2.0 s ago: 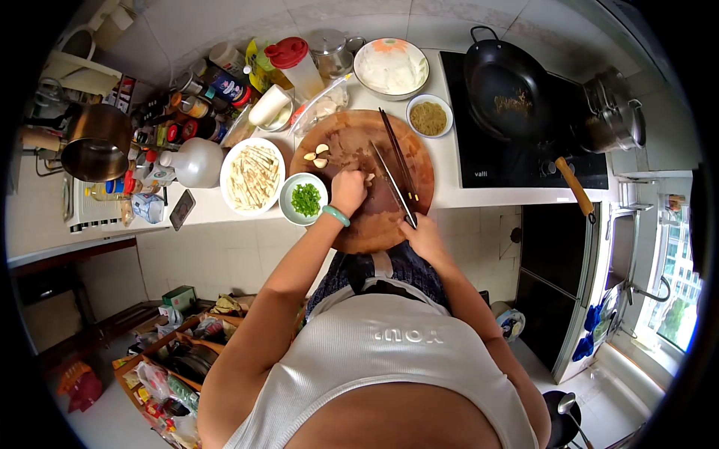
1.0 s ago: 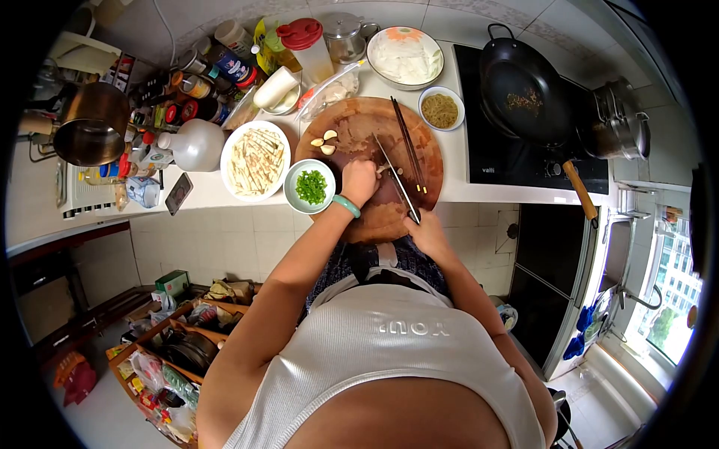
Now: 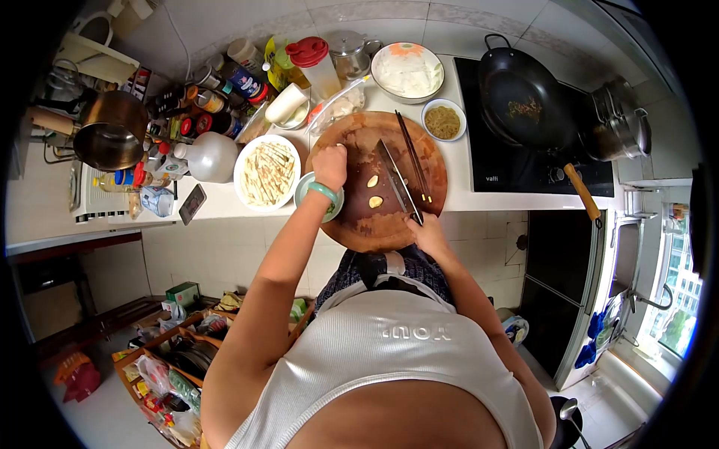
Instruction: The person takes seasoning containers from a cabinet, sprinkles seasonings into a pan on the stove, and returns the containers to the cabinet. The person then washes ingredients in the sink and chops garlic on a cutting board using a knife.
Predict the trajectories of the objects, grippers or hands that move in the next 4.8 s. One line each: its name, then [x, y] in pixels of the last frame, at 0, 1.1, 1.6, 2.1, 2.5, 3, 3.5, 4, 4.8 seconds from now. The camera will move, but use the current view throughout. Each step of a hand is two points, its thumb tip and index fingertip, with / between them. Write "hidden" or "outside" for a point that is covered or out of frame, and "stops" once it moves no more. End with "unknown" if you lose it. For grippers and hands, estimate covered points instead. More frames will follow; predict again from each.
peeled garlic clove: [338, 147] [338, 147] [338, 147] [363, 155] [383, 162] [385, 163] [367, 170] [367, 170] hidden
small peeled garlic clove: [326, 155] [326, 155] [326, 155] [326, 155] [326, 155] [326, 155] [346, 152] [368, 150] [381, 164]
left hand: [340, 160]/[341, 159] [380, 175]/[382, 171] [381, 175]/[381, 172] [345, 147]/[345, 143] [385, 163]/[383, 159] [387, 164]/[383, 160] [354, 159]/[352, 154] [365, 155]/[363, 146] [378, 163]/[380, 162]

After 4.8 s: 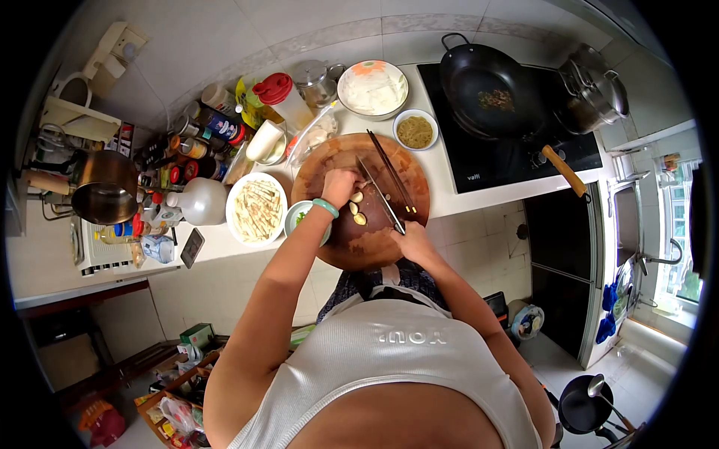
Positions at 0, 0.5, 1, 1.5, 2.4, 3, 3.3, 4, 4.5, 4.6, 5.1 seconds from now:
cleaver with black handle: [381, 196] [376, 199] [417, 213] [409, 234] [555, 259] [640, 250] [641, 258] [655, 237] [630, 165] [586, 178] [436, 199]
small peeled garlic clove: [362, 184] [353, 182] [346, 182] [339, 181] stops
left hand: [358, 184]/[360, 183] [350, 182]/[348, 181] [365, 184]/[366, 178] [384, 192]/[383, 188] [529, 175]/[530, 169] [649, 234]/[649, 236] [650, 241]/[650, 245] [637, 243]/[643, 241] [468, 261]/[468, 248] [419, 262]/[415, 252] [308, 239]/[293, 234]
right hand: [391, 228]/[399, 232] [388, 229]/[393, 226] [431, 249]/[438, 248] [435, 272]/[445, 268] [554, 303]/[563, 306] [632, 276]/[635, 279] [635, 278]/[636, 282] [642, 247]/[640, 254] [617, 224]/[619, 218] [584, 236]/[587, 233] [453, 245]/[459, 247]

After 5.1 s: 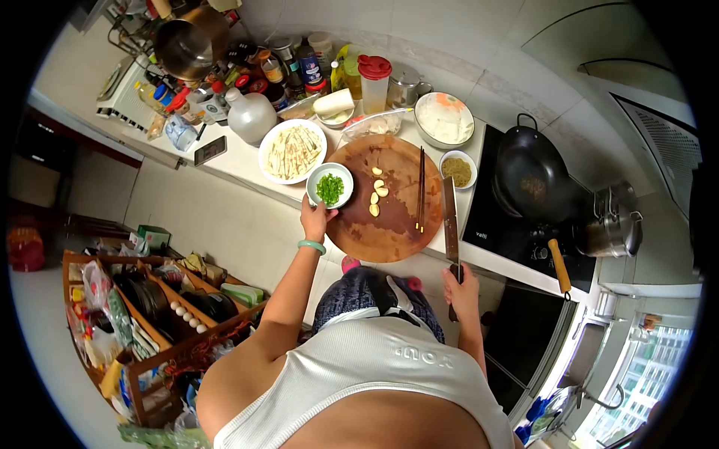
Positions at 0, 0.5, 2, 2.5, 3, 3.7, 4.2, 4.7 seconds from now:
cleaver with black handle: [451, 224] [430, 212] [369, 220] [377, 227] [370, 222] [372, 221] [370, 220] [381, 218]
small bowl of chopped scallions: [329, 186] [348, 152] stops
peeled garlic clove: [374, 210] [374, 210] [356, 212] [361, 219] [367, 215] [370, 213] stops
left hand: [323, 200]/[311, 190] [342, 174]/[331, 167] [353, 214]/[355, 211] [361, 218]/[362, 215] [360, 219]/[363, 217] [361, 218]/[362, 216] [361, 218]/[362, 215] [367, 218]/[370, 214]
right hand: [444, 270]/[447, 275] [433, 252]/[440, 258] [375, 251]/[386, 257] [383, 260]/[392, 264] [378, 254]/[384, 254] [379, 257]/[383, 256] [378, 257]/[383, 258] [387, 254]/[393, 255]

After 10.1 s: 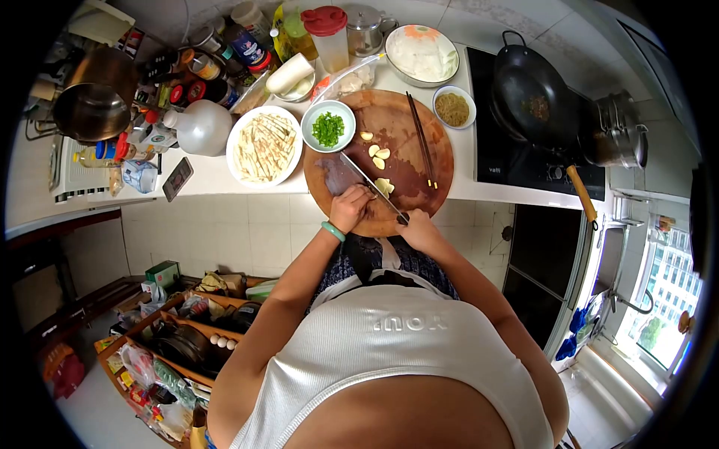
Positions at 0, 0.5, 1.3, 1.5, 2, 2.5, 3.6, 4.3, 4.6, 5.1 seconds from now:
cleaver with black handle: [374, 187] [390, 188] [403, 207] [396, 199] [384, 199] [374, 197] [388, 190] [378, 190] stops
peeled garlic clove: [373, 149] [373, 149] [371, 186] [371, 196] [374, 197] [373, 200] [378, 192] stops
left hand: [366, 200]/[371, 194] [367, 192]/[371, 187] [357, 185]/[359, 179] [370, 204]/[370, 200] [375, 201]/[373, 198] [374, 202]/[370, 198] [374, 198]/[375, 192] [367, 201]/[375, 195] stops
right hand: [399, 225]/[402, 222] [410, 230]/[415, 228] [423, 245]/[430, 247] [416, 239]/[422, 238] [406, 237]/[410, 235] [402, 233]/[403, 228] [408, 229]/[411, 226] stops

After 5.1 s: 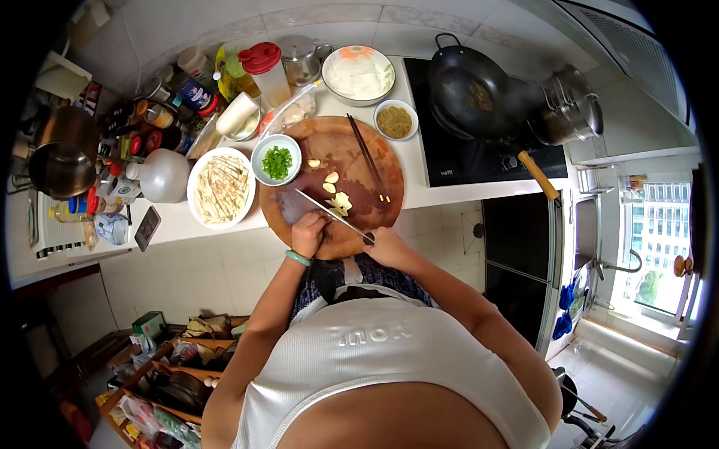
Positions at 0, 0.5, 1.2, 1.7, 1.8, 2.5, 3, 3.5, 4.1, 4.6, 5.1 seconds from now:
cleaver with black handle: [334, 214] [334, 216] [338, 218] [369, 205] [369, 214] [347, 220] [332, 215] [332, 213] [334, 218] [342, 208] [339, 213]
peeled garlic clove: [329, 187] [329, 187] [329, 187] [328, 198] [328, 200] [327, 214] [329, 218] [328, 217] [330, 214] [335, 210] [336, 210]
left hand: [322, 223]/[328, 218] [321, 225]/[327, 218] [320, 225]/[326, 218] [336, 181]/[329, 172] [329, 184]/[323, 178] [324, 223]/[329, 216] [323, 223]/[326, 219] [321, 223]/[325, 222] [322, 222]/[325, 221] [329, 222]/[333, 214] [329, 220]/[330, 217]
right hand: [365, 246]/[366, 241] [364, 249]/[367, 246] [367, 249]/[374, 248] [394, 247]/[402, 249] [394, 254]/[401, 253] [376, 253]/[379, 248] [365, 245]/[368, 241] stops

